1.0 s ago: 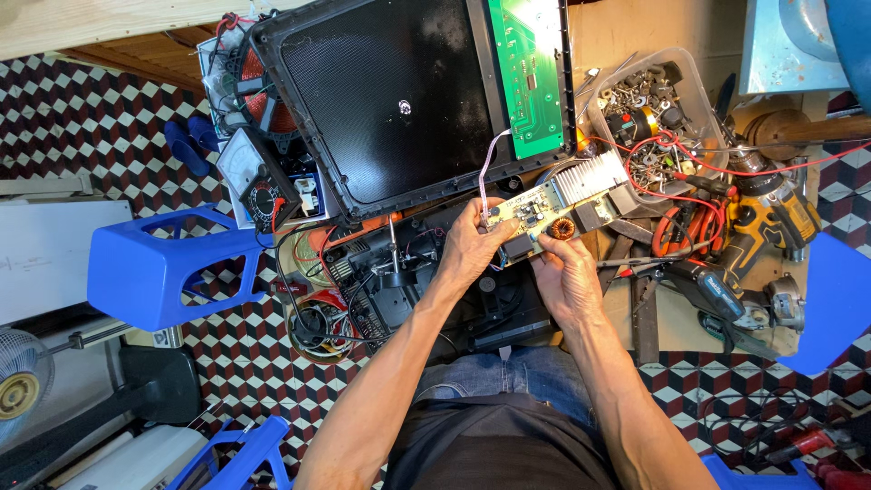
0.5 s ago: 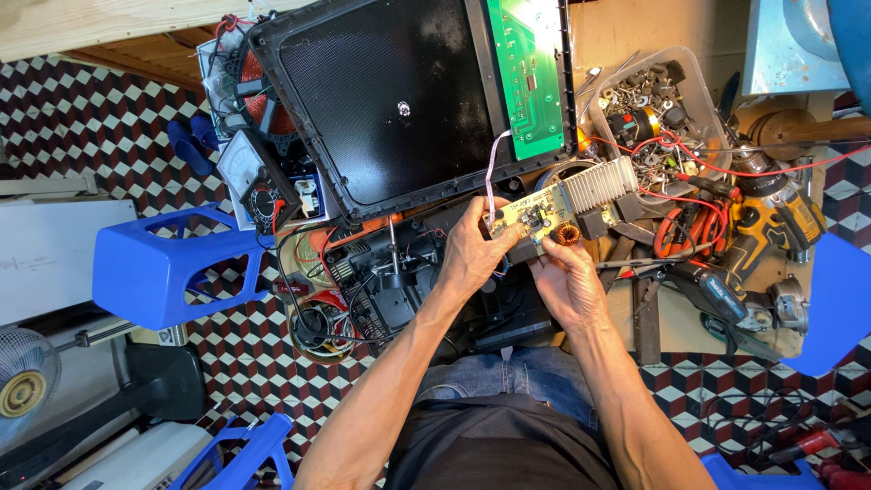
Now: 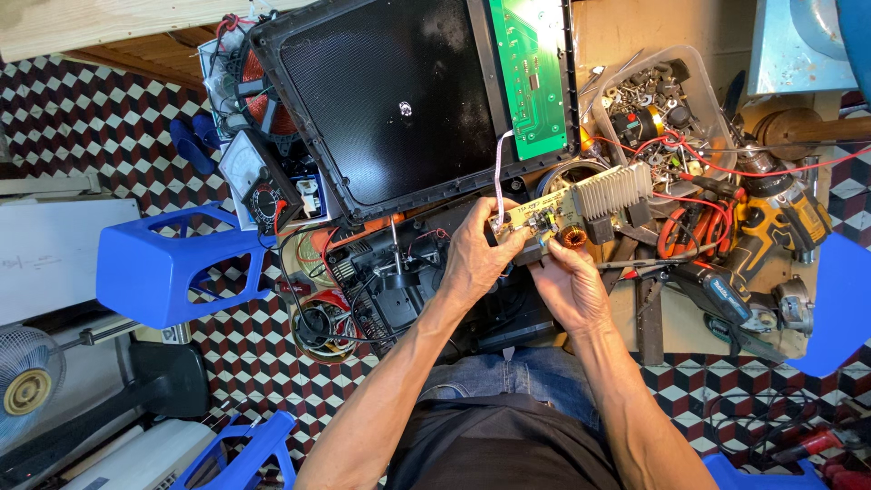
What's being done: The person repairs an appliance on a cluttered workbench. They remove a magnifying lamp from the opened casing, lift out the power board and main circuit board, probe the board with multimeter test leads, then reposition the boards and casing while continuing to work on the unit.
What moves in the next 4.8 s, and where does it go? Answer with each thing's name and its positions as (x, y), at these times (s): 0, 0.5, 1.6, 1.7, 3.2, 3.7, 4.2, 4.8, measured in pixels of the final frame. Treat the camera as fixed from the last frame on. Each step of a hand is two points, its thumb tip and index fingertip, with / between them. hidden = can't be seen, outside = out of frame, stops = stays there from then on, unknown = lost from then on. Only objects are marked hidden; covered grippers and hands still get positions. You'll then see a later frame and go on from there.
power circuit board with heatsink: (572, 214) (577, 209) (466, 220) (472, 222) (633, 205) (546, 194) (498, 201) (556, 195)
left hand: (527, 233)/(512, 212) (516, 238)/(503, 210) (427, 202)/(472, 190) (423, 193)/(489, 190) (579, 212)/(564, 187) (510, 198)/(501, 177) (515, 195)/(502, 165) (563, 213)/(539, 173)
right hand: (554, 244)/(551, 224) (554, 247)/(558, 220) (482, 283)/(492, 242) (502, 277)/(514, 241) outside/(862, 315) (739, 331)/(730, 339) (584, 299)/(585, 251) (560, 306)/(564, 268)

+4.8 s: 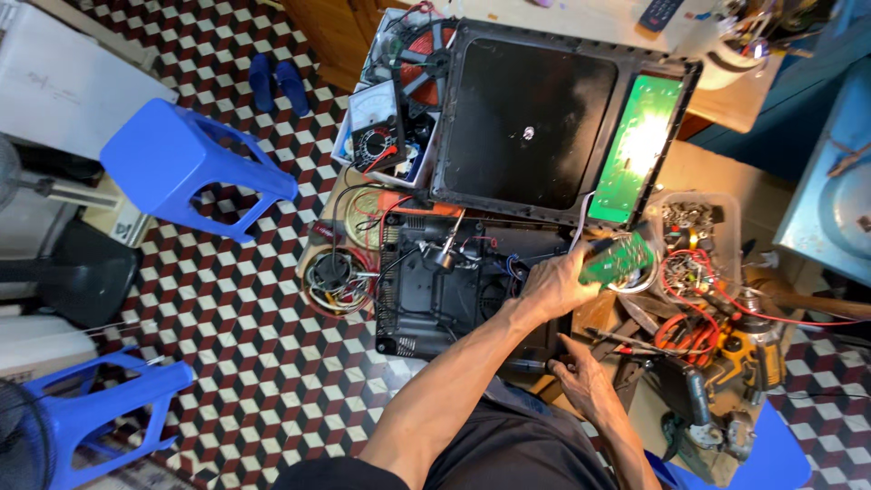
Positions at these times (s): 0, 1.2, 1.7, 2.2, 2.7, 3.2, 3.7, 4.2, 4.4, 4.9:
power circuit board with heatsink: (615, 260) (629, 259) (610, 256) (629, 241) stops
black cooktop lid with green control board: (555, 129) (555, 129) (555, 129) (555, 129) (555, 129) (555, 129) (581, 92) (588, 71) (594, 71) (595, 85)
magnifying lamp with clip stand: (452, 237) (452, 237) (452, 237) (452, 237) (452, 237) (471, 219) (471, 216) (469, 214) (460, 212) (399, 241)
left hand: (599, 283)/(591, 246) (616, 254)/(607, 238) (594, 242)/(573, 232) (544, 220)/(541, 201) (440, 241)/(396, 221) (480, 246)/(451, 218) (487, 251)/(446, 220) (480, 255)/(452, 240) (479, 260)/(450, 249) (432, 290)/(405, 283)
right hand: (552, 362)/(565, 334) (594, 369)/(607, 350) (643, 356)/(647, 337) (651, 319)/(646, 301) (573, 316)/(570, 299) (530, 185)/(534, 173) (461, 146)/(467, 143) (492, 80)/(525, 75) (489, 61)/(515, 55) (467, 85)/(494, 77)

